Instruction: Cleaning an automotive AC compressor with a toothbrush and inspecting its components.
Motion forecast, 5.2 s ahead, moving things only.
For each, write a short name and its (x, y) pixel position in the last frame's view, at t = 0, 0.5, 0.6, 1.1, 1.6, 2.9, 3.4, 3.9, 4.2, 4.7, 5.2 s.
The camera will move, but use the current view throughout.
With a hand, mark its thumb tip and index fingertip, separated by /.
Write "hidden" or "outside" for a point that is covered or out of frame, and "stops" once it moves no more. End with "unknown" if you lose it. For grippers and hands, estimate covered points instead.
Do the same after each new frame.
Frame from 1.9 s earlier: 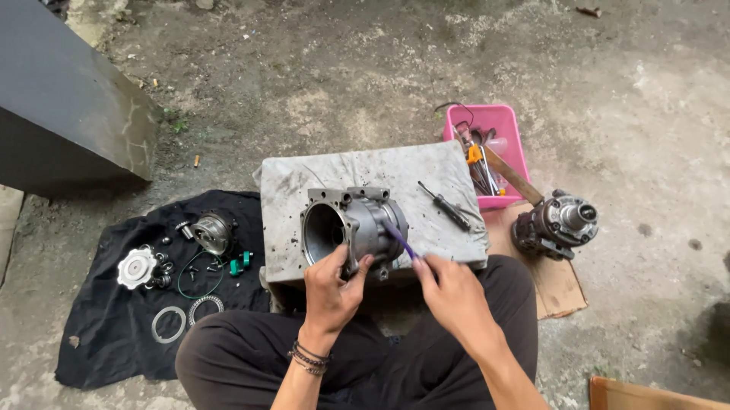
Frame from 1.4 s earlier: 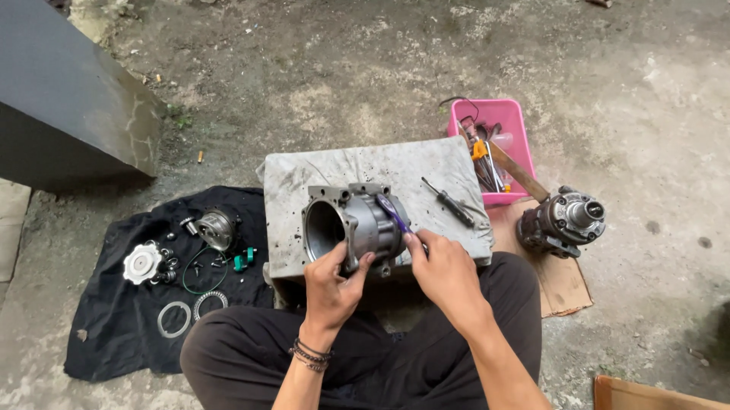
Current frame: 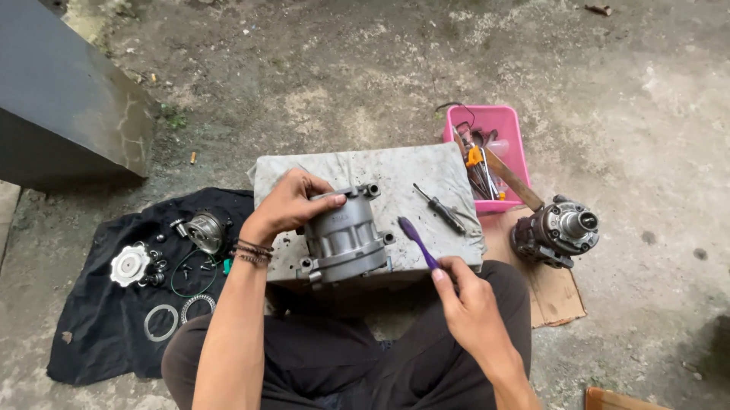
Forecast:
purple toothbrush: (428, 256) (385, 211) (386, 210) (387, 226) (376, 212) (376, 207) (373, 220) (366, 207) (381, 204) (374, 204) (362, 204)
left hand: (339, 202)/(337, 207) (343, 195)/(344, 194) (348, 196)/(345, 199) (338, 191)/(329, 213) (333, 193)/(325, 215) (329, 190)/(322, 210) (322, 195)/(321, 209) (329, 206)/(335, 191) (327, 207)/(332, 192) (331, 218)/(329, 186) (348, 224)/(323, 213)
right hand: (439, 277)/(437, 268) (403, 230)/(382, 215) (403, 229)/(386, 213) (408, 252)/(391, 232) (395, 241)/(379, 214) (388, 223)/(377, 209) (382, 236)/(376, 226) (378, 213)/(370, 207) (393, 208)/(388, 206) (387, 208)/(385, 207) (372, 210)/(377, 212)

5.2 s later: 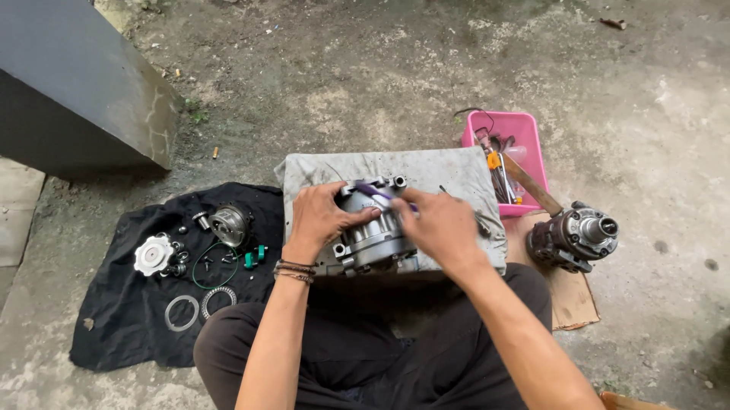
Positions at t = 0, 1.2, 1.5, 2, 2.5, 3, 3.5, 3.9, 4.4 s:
purple toothbrush: (389, 197) (385, 194) (374, 199) (410, 186) (424, 191) (418, 198) (452, 235) (453, 265) (451, 277)
left hand: (375, 216)/(349, 205) (375, 221)/(352, 210) (375, 223)/(348, 213) (371, 222)/(346, 212) (369, 221)/(348, 210) (370, 222)/(347, 212) (367, 222)/(344, 197) (398, 187)/(364, 183) (348, 180)/(339, 197)
right hand: (400, 202)/(403, 205) (397, 192)/(407, 195) (389, 194)/(397, 195) (422, 187)/(429, 188) (435, 192)/(442, 198) (428, 201)/(434, 206) (458, 245)/(456, 255) (457, 277)/(451, 293) (442, 294)/(437, 300)

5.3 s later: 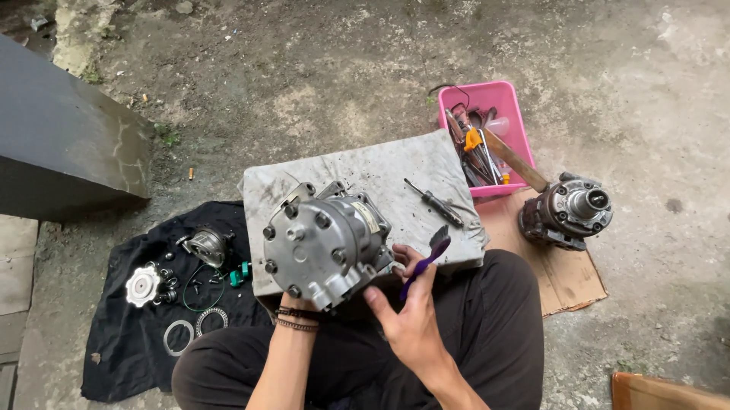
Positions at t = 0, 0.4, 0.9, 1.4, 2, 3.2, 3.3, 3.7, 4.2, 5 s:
silver compressor housing: (327, 245) (335, 230) (348, 221) (349, 224) (340, 233) (357, 230) (356, 230) (351, 228) (316, 247) (269, 261)
purple toothbrush: (421, 265) (417, 244) (424, 257) (401, 284) (379, 280) (383, 262) (378, 279) (459, 273) (440, 236) (416, 227)
left hand: (301, 209)/(332, 211) (298, 213)/(331, 212) (301, 216)/(330, 215) (307, 230)/(333, 227) (310, 211)/(274, 180) (369, 197)/(352, 184) (390, 216)/(350, 179) (394, 235)/(321, 182) (334, 251)/(276, 202) (231, 271)/(227, 238)
right hand: (370, 293)/(402, 272) (381, 275)/(396, 249) (418, 273)/(406, 286) (401, 298)/(392, 314) (382, 295)/(375, 315) (383, 272)/(376, 300) (380, 295)/(375, 324) (457, 292)/(454, 316) (441, 251)/(449, 256) (365, 264)/(374, 230)

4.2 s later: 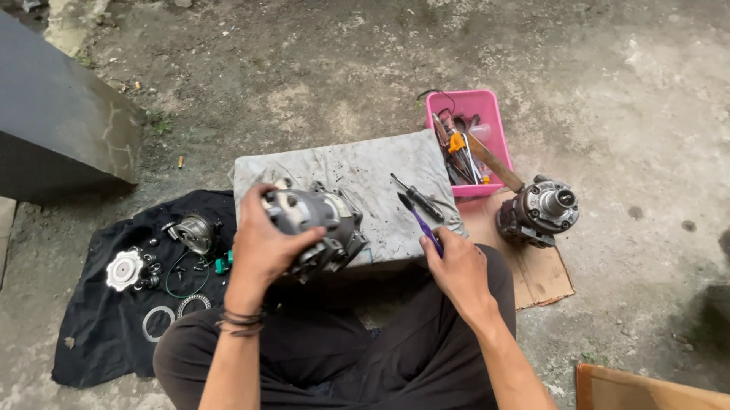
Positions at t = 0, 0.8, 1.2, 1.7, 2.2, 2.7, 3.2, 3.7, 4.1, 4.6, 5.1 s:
silver compressor housing: (311, 228) (262, 243) (271, 251) (270, 250) (268, 252) (270, 251) (267, 250) (268, 247) (264, 256) (314, 245) (338, 227)
purple toothbrush: (425, 228) (399, 217) stops
left hand: (328, 232)/(274, 185) (226, 250)/(221, 220) (222, 237)/(229, 222) (234, 238)/(235, 221) (233, 241)/(237, 223) (233, 243)/(238, 223) (228, 244)/(233, 223) (225, 242)/(231, 223) (221, 225)/(232, 232) (274, 214)/(288, 218) (286, 209)/(300, 200)
right hand: (426, 240)/(433, 246) (355, 250)/(364, 219) (354, 267)/(355, 239) (333, 230)/(328, 215) (317, 187)/(304, 183) (322, 181)/(316, 189) (298, 235)/(291, 194) (300, 200)/(293, 206) (293, 213)/(305, 210) (327, 208)/(338, 208) (357, 200)/(367, 198)

